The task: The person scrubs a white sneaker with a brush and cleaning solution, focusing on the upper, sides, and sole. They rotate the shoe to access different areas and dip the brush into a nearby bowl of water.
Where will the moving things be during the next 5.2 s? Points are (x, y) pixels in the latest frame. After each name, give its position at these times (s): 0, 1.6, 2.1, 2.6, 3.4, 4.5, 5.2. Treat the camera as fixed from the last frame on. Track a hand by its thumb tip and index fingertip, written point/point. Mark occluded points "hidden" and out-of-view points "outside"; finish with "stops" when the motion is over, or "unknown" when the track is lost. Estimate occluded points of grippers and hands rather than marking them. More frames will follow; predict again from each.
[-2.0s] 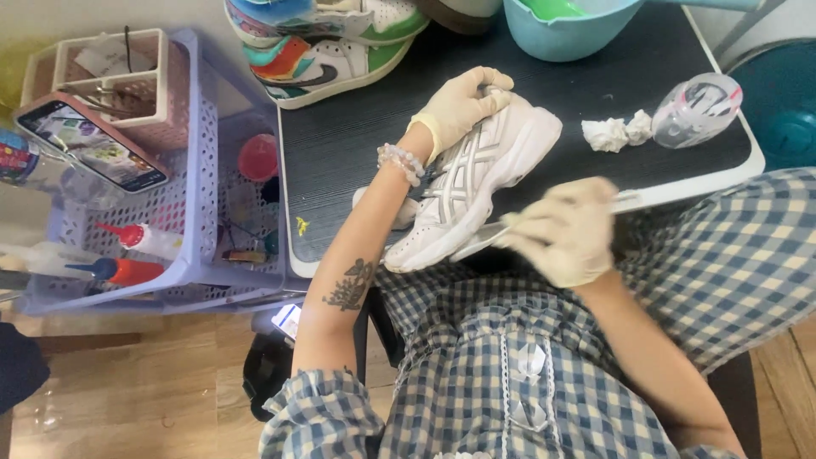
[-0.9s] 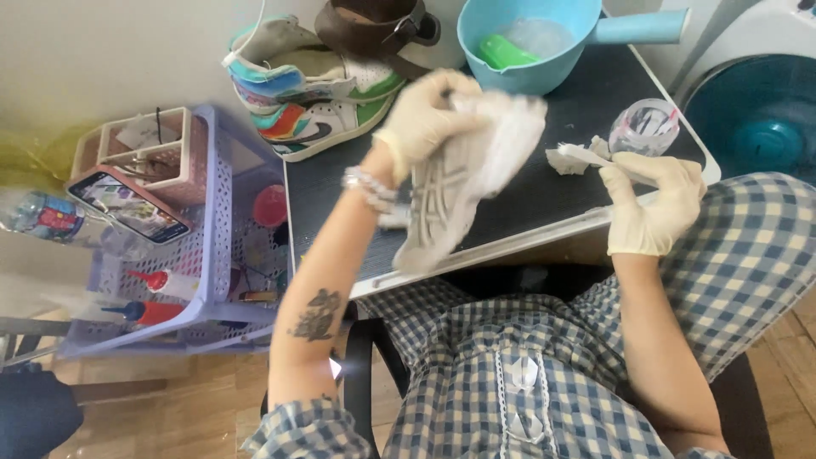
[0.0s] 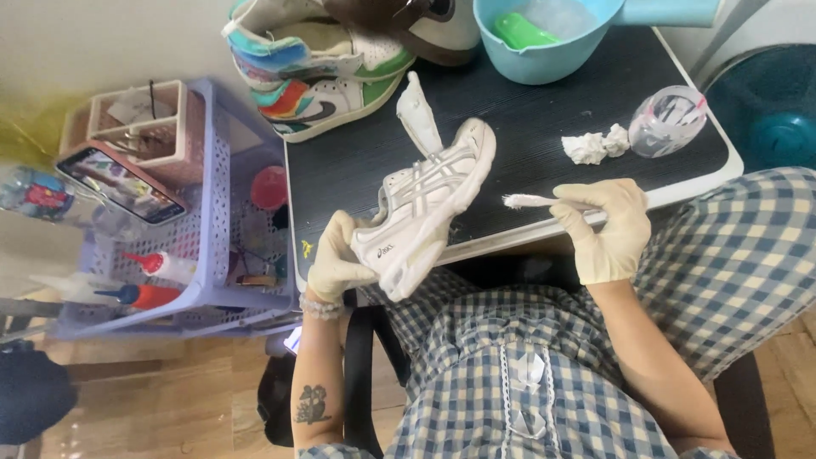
white toothbrush: (561, 203) (523, 165) outside outside (522, 140) (518, 145) (511, 146)
left hand: (384, 277)/(352, 241) (397, 253)/(383, 250) (394, 251)/(380, 250) (399, 253)/(386, 253) (391, 248)/(374, 250) (392, 252)/(371, 253) (393, 248)/(379, 251)
right hand: (547, 202)/(560, 194) (506, 163)/(528, 173) outside outside (517, 140)/(519, 129) (509, 148)/(511, 143) (512, 152)/(508, 146)

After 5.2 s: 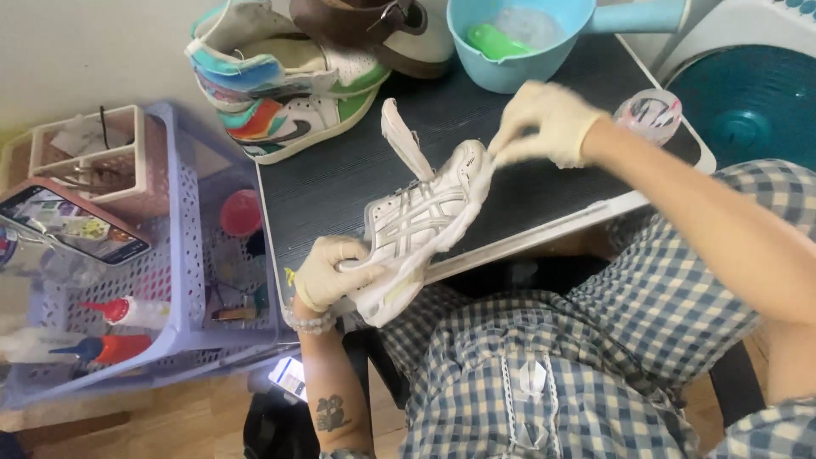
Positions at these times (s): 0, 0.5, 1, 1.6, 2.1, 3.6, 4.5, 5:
white toothbrush: (497, 156) (501, 153) (511, 138) (517, 121) (496, 167) (513, 127) (516, 118) (496, 167)
right hand: (499, 161)/(493, 156) (497, 156)/(497, 153) (510, 138)/(512, 128) (518, 119)/(518, 117) (492, 174)/(497, 168) (509, 125)/(515, 117) (512, 119)/(520, 109) (487, 177)/(491, 170)

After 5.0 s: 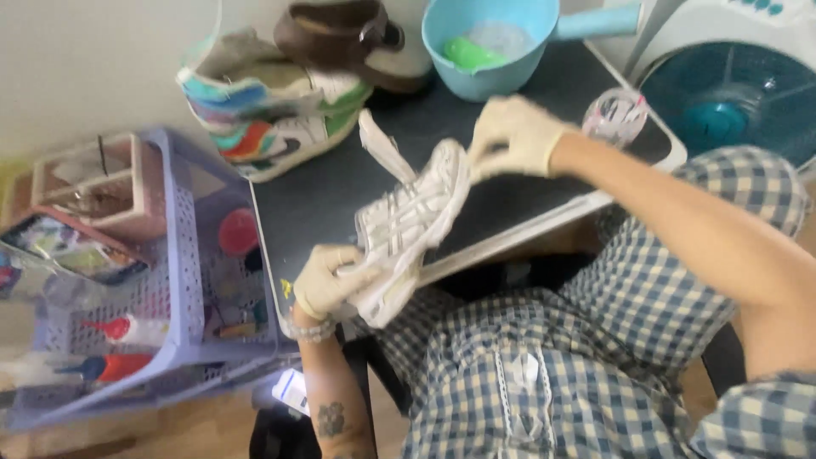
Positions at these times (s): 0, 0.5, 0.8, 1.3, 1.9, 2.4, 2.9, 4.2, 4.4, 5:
white toothbrush: (476, 166) (490, 127) (492, 119) (474, 157) (474, 164) (484, 134) (472, 160) (484, 143) (472, 173) (489, 146)
right hand: (468, 176)/(472, 169) (485, 126)/(492, 120) (487, 120)/(494, 114) (470, 164)/(471, 156) (470, 172)/(473, 168) (478, 134)/(484, 127) (462, 161)/(466, 155) (480, 146)/(486, 134) (471, 182)/(475, 176) (486, 148)/(489, 140)

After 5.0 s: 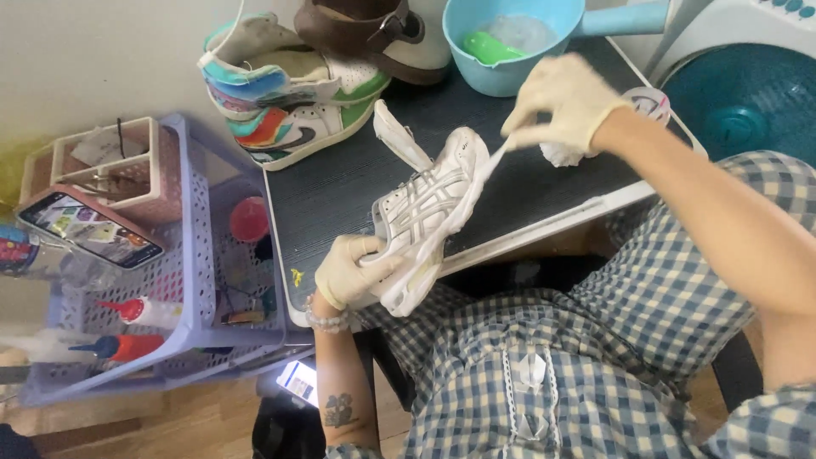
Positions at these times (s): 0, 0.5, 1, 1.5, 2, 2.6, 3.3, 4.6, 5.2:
white toothbrush: (509, 143) (512, 115) (500, 153) (509, 118) (500, 142) (501, 137) (508, 129) (484, 188) (488, 184)
left hand: (402, 257)/(376, 273) (402, 258)/(379, 275) (400, 261)/(385, 268) (401, 260)/(387, 268) (401, 262)/(387, 270) (402, 261)/(387, 270) (404, 256)/(381, 270) (405, 262)/(392, 267) (404, 262)/(390, 265)
right hand: (506, 145)/(508, 137) (506, 117)/(513, 108) (493, 160)/(497, 150) (501, 120)/(515, 117) (489, 142)/(498, 134) (485, 139)/(497, 135) (502, 131)/(507, 127) (468, 194)/(490, 182) (469, 190)/(489, 175)

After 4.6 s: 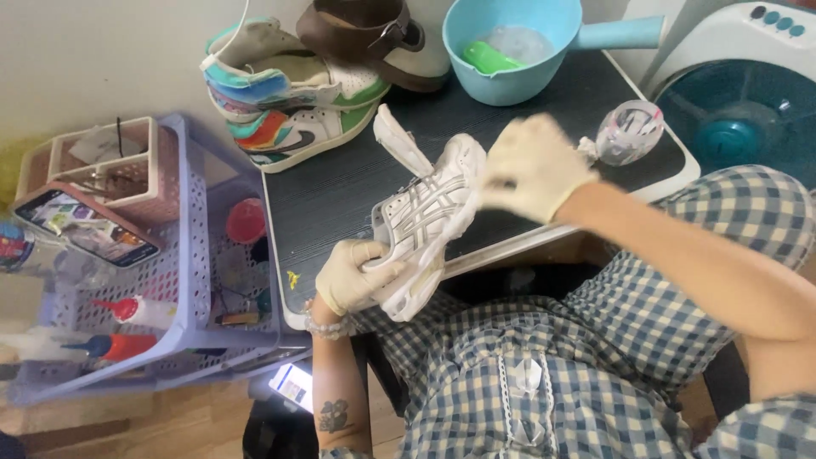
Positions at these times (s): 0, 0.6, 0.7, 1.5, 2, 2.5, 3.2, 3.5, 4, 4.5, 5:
white toothbrush: (482, 194) (486, 190) (482, 198) (450, 250) (461, 220) (448, 260) (456, 228) (456, 226) (510, 154) (506, 162) (513, 130)
right hand: (466, 200)/(488, 188) (467, 195)/(487, 181) (465, 201)/(485, 189) (441, 266)/(458, 245) (453, 219)/(464, 206) (447, 226)/(460, 214) (448, 225)/(461, 213) (448, 228)/(462, 217) (508, 157)/(514, 140) (499, 165)/(504, 157) (504, 129)/(516, 126)

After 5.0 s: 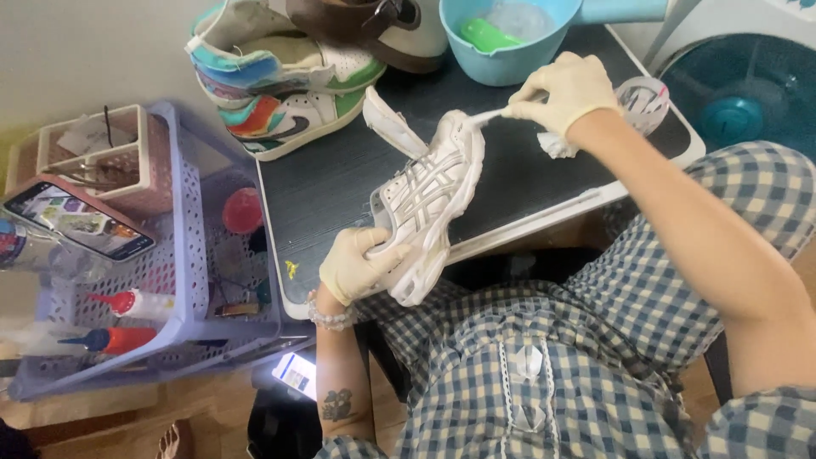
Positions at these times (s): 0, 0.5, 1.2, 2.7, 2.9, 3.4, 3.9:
white toothbrush: (513, 111) (507, 104) (509, 128) (509, 122) (504, 145) (508, 138) (511, 133)
right hand: (503, 111)/(515, 107) (495, 104)/(508, 106) (498, 132)/(510, 130) (497, 121)/(515, 118) (494, 145)/(506, 143) (498, 139)/(510, 135) (499, 136)/(512, 131)

